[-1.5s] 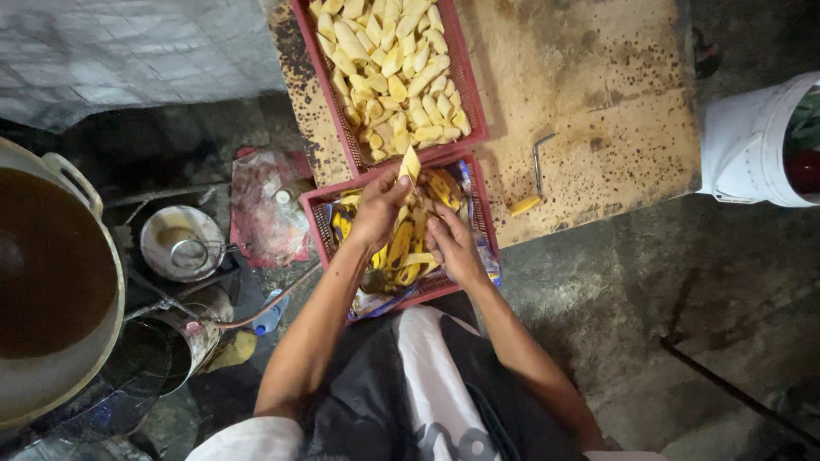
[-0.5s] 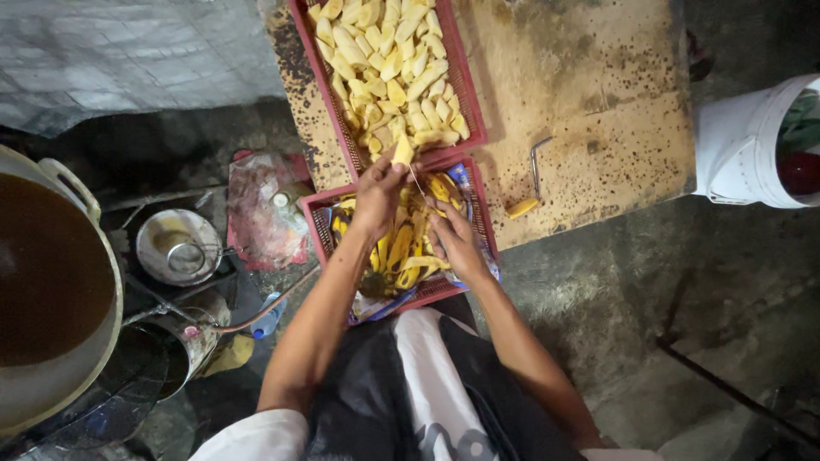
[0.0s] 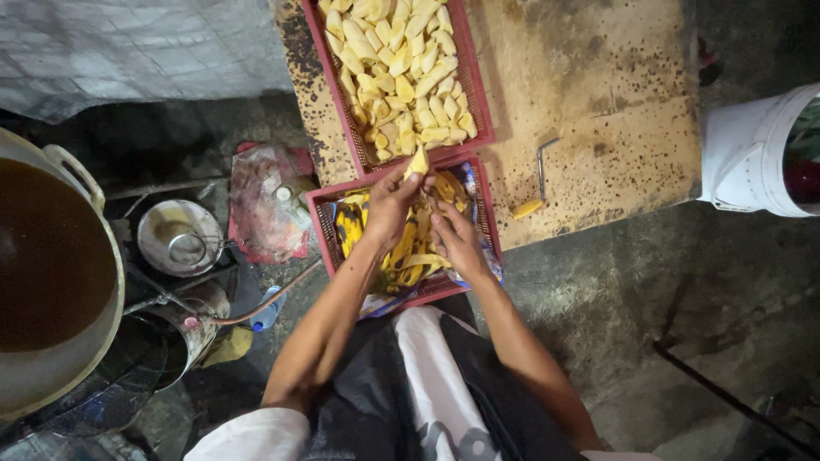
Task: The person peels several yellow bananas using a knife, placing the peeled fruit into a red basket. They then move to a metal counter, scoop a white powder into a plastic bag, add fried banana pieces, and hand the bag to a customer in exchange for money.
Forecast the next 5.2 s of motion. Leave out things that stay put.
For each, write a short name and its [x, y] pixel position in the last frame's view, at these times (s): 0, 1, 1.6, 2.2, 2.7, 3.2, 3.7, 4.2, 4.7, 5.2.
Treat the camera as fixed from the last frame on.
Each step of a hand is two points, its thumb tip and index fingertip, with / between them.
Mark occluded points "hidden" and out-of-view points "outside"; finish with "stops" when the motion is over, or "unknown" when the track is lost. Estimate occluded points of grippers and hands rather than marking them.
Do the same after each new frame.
metal knife: [433, 210] [460, 263] [465, 265] [418, 235] [416, 238] [453, 277] [424, 242] [379, 210] [410, 250] [422, 257]
peeled banana piece: [416, 165] [381, 138] hidden hidden hidden hidden hidden hidden hidden hidden
small yellow banana: hidden [385, 233] [388, 237] [391, 242] [394, 242] [383, 238] [398, 257] [400, 277] [387, 271] [384, 262]
left hand: [420, 168]/[425, 150] [372, 137]/[377, 113] [422, 232]/[418, 226] [407, 240]/[395, 217] [413, 250]/[409, 232] [393, 243]/[384, 226] [411, 258]/[406, 241] [408, 289]/[397, 271] [384, 289]/[372, 274] [393, 277]/[384, 252]
right hand: [433, 216]/[428, 203] [457, 241]/[446, 235] [465, 247]/[455, 242] [423, 251]/[418, 234] [418, 249]/[415, 240] [451, 255]/[448, 237] [428, 254]/[410, 234] [375, 215]/[358, 201] [392, 246]/[401, 263] [421, 241]/[400, 248]

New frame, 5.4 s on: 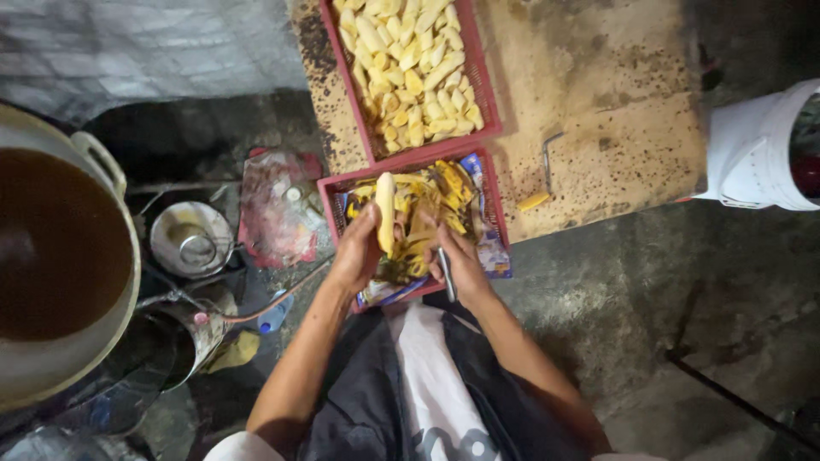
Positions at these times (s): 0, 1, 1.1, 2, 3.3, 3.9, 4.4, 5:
metal knife: [442, 254] [440, 220] [440, 218] [438, 197] [435, 187] [432, 190] [477, 242] [458, 240]
small yellow banana: [386, 213] [422, 182] [421, 182] [416, 153] [420, 145] [412, 137] [390, 132] hidden
left hand: [380, 212]/[392, 195] [425, 188]/[432, 183] [424, 190]/[432, 187] [417, 158]/[428, 147] [420, 149]/[427, 131] [416, 137]/[420, 118] [391, 137]/[392, 110] [395, 210]/[378, 184]
right hand: [443, 229]/[425, 217] [440, 229]/[434, 212] [437, 227]/[432, 214] [440, 210]/[434, 194] [442, 201]/[434, 187] [436, 202]/[431, 193] [476, 218]/[467, 213] [452, 238]/[445, 228]

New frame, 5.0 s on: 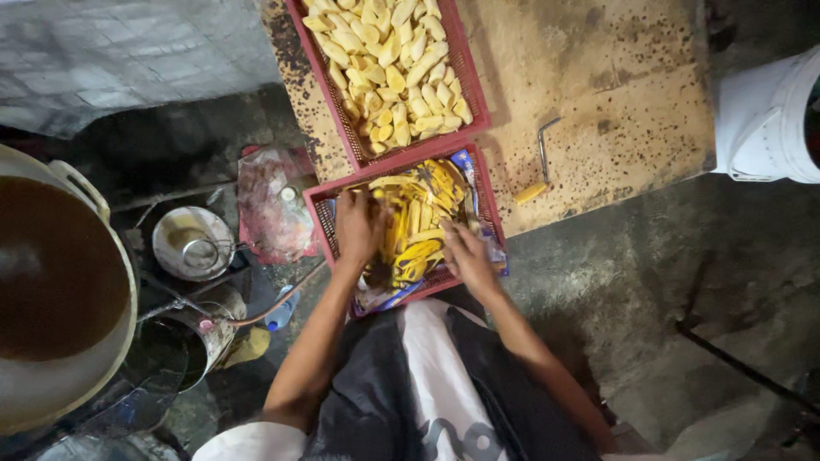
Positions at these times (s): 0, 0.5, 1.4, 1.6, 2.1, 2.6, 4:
metal knife: [455, 236] [405, 228] [407, 241] [401, 238] [413, 228] [432, 262] [439, 207]
small yellow banana: [374, 224] [381, 233] [385, 246] [388, 250] [387, 255] [375, 261] [414, 168]
left hand: [388, 210]/[368, 185] [405, 237]/[394, 225] [399, 249]/[391, 233] [402, 250]/[394, 233] [411, 270]/[397, 249] [363, 273]/[361, 261] [418, 176]/[426, 172]
right hand: [448, 235]/[441, 224] [411, 241]/[412, 218] [422, 256]/[409, 230] [414, 253]/[397, 228] [404, 225]/[391, 213] [407, 229]/[408, 246] [439, 221]/[433, 203]

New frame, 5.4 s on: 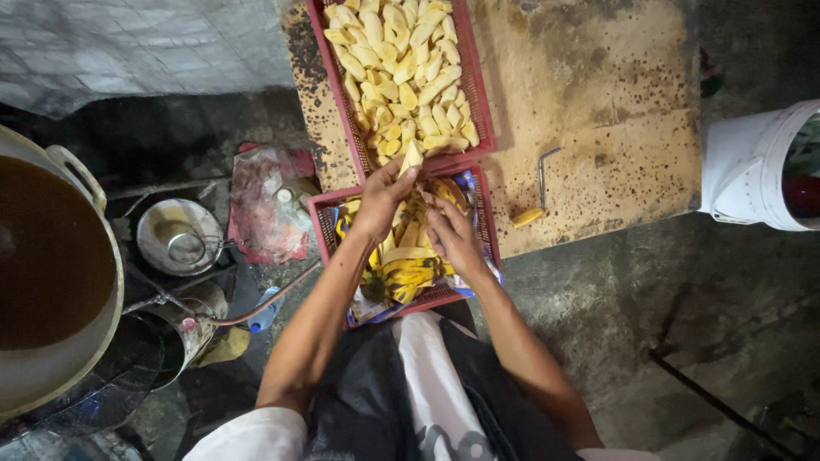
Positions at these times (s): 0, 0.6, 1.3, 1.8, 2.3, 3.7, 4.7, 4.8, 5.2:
metal knife: [428, 204] [445, 215] [429, 208] [457, 247] [470, 263] [406, 239] [397, 247] [390, 245] [415, 248]
small yellow banana: [410, 160] [391, 135] [410, 168] [374, 136] hidden hidden hidden hidden hidden
small yellow banana: [352, 244] [352, 244] [352, 244] [352, 244] [352, 244] [375, 245] [370, 258] [369, 259] [375, 277]
left hand: [415, 166]/[425, 158] [393, 116]/[403, 96] [414, 174]/[423, 154] [384, 117]/[381, 111] [337, 173]/[341, 157] [403, 260]/[400, 240] [386, 261]/[380, 241] [386, 260]/[377, 238] [396, 283]/[380, 266]
right hand: [432, 213]/[423, 199] [445, 207]/[437, 198] [431, 217]/[422, 207] [453, 223]/[443, 215] [467, 241]/[454, 233] [410, 253]/[412, 242] [403, 258]/[388, 237] [406, 258]/[390, 241] [404, 233]/[393, 214]

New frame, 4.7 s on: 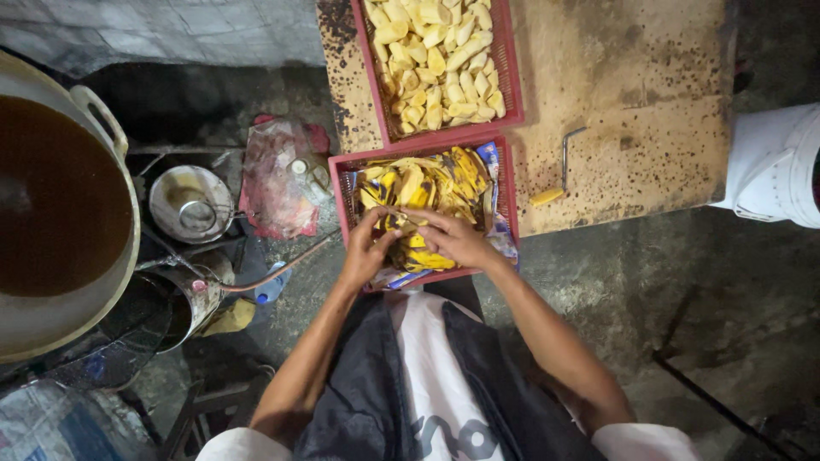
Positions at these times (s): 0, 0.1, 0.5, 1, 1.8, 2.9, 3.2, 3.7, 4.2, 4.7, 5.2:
metal knife: [413, 218] [406, 216] [431, 221] [433, 249] [427, 249] [390, 267] [418, 260] [451, 198] hidden hidden hidden
small yellow banana: [387, 224] [387, 224] [391, 243] [390, 243] [352, 198] [347, 242] [357, 230] [413, 202] hidden hidden hidden
left hand: [400, 232]/[396, 211] [401, 230]/[393, 208] [410, 254]/[394, 237] [392, 260]/[381, 226] [365, 196]/[358, 189] [348, 237]/[343, 232] [352, 228]/[357, 215] [399, 214]/[395, 193] [474, 284]/[480, 244] outside outside
right hand: [419, 229]/[404, 207] [421, 230]/[405, 212] [421, 204]/[410, 186] [416, 214]/[410, 230] [431, 238]/[415, 229] [390, 264]/[381, 246] [420, 243]/[413, 242] [453, 217]/[471, 194] [451, 301]/[460, 285] outside outside

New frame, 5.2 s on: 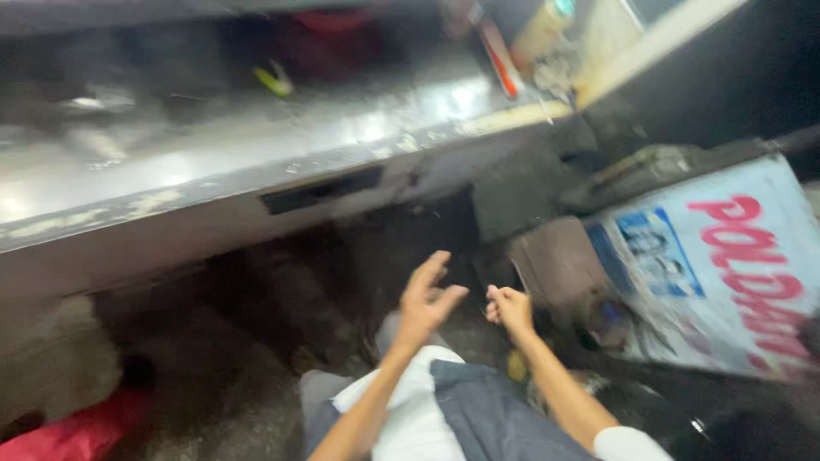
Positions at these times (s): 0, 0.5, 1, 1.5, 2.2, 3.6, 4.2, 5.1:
white cigarette: [495, 293] [547, 110] stops
left hand: [462, 294]/[443, 258] [393, 259]/[382, 247] [431, 243]/[414, 237] [351, 250]/[347, 248] [257, 232]/[246, 226] [186, 222]/[177, 206] [254, 206]/[250, 191] [343, 67]/[334, 67]
right hand: [489, 283]/[485, 288] [552, 122]/[558, 107] [558, 85]/[558, 79] [528, 84]/[526, 82] [259, 129]/[264, 131] [235, 154]/[231, 154] outside outside

